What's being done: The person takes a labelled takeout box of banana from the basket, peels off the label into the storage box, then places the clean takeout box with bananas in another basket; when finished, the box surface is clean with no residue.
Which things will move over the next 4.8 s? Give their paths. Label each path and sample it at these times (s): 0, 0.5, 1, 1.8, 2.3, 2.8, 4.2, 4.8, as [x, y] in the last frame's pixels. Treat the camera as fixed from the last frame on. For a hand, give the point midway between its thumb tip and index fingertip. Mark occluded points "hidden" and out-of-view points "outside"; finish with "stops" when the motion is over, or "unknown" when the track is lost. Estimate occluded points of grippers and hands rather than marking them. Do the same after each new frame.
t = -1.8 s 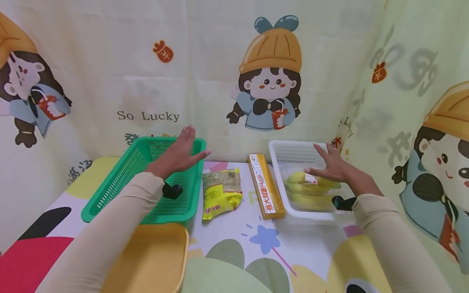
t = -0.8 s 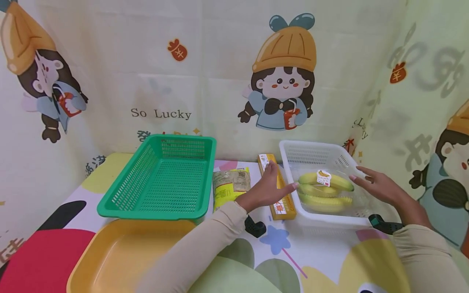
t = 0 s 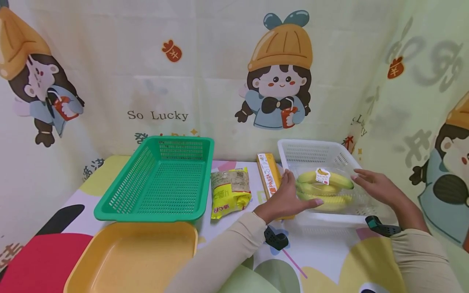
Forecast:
clear plastic box of bananas: [324, 187] [327, 183] [327, 180] [329, 173] [331, 168] [320, 166] [257, 207] [253, 245]
white banana label sticker: [322, 176] [320, 172] [316, 169] [320, 164] [326, 158] [317, 154] [252, 194] [247, 234]
left hand: [305, 185] [307, 194] [307, 193] [303, 187] [301, 171] [297, 160] [220, 204] [213, 248]
right hand: [358, 175] [366, 167] [364, 165] [372, 163] unknown

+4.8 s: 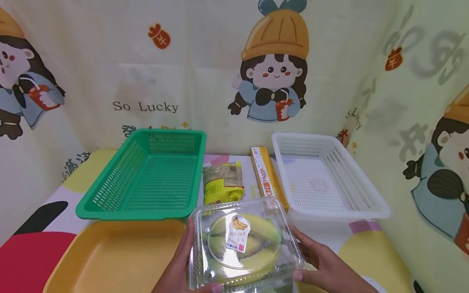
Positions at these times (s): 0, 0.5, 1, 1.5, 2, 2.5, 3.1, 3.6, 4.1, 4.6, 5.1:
clear plastic box of bananas: [245, 245] [249, 254] [250, 255] [249, 256] [248, 254] stops
white banana label sticker: [238, 233] [242, 244] [243, 242] [243, 242] [243, 242] [243, 243] [244, 245] [248, 245] [256, 240] [249, 237] [225, 243]
left hand: [203, 248] [208, 257] [211, 255] [212, 257] [212, 260] [214, 258] [213, 258] [213, 257] [213, 255] [211, 256] [185, 248]
right hand: [294, 251] [296, 258] [297, 235] [261, 232] [242, 234] [244, 233] [243, 236] [252, 234] [254, 231] [248, 231] [222, 237]

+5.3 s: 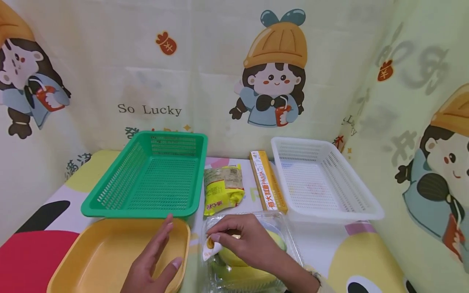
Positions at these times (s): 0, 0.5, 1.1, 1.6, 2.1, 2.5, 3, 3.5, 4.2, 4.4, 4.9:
white banana label sticker: [210, 247] [168, 259] [142, 282] [147, 278] [153, 263] [159, 267] stops
left hand: [176, 241] [146, 240] [82, 233] [75, 242] [73, 236] [97, 229] [152, 231] [181, 238] [203, 257] [202, 262] [207, 260]
right hand: [208, 239] [166, 252] [140, 278] [145, 273] [146, 270] [164, 265] [207, 250] [245, 239] [283, 234] [287, 237] [291, 249]

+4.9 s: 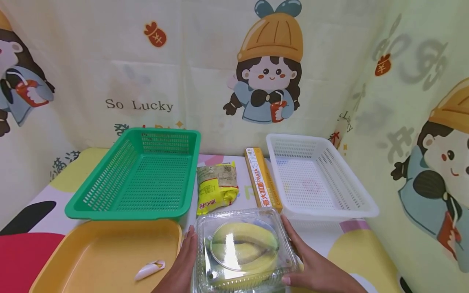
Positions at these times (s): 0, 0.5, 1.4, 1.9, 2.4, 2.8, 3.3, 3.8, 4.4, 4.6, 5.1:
clear plastic box of bananas: [245, 251] [243, 250] [238, 237] [228, 214] [209, 189] [185, 178] [150, 176] [132, 176] [137, 183] [137, 184] [140, 186]
left hand: [198, 264] [200, 266] [192, 245] [182, 219] [160, 191] [133, 176] [102, 171] [84, 168] [96, 174] [97, 176] [101, 179]
right hand: [286, 249] [285, 250] [283, 236] [275, 213] [255, 187] [228, 172] [194, 167] [171, 168] [171, 177] [172, 179] [172, 183]

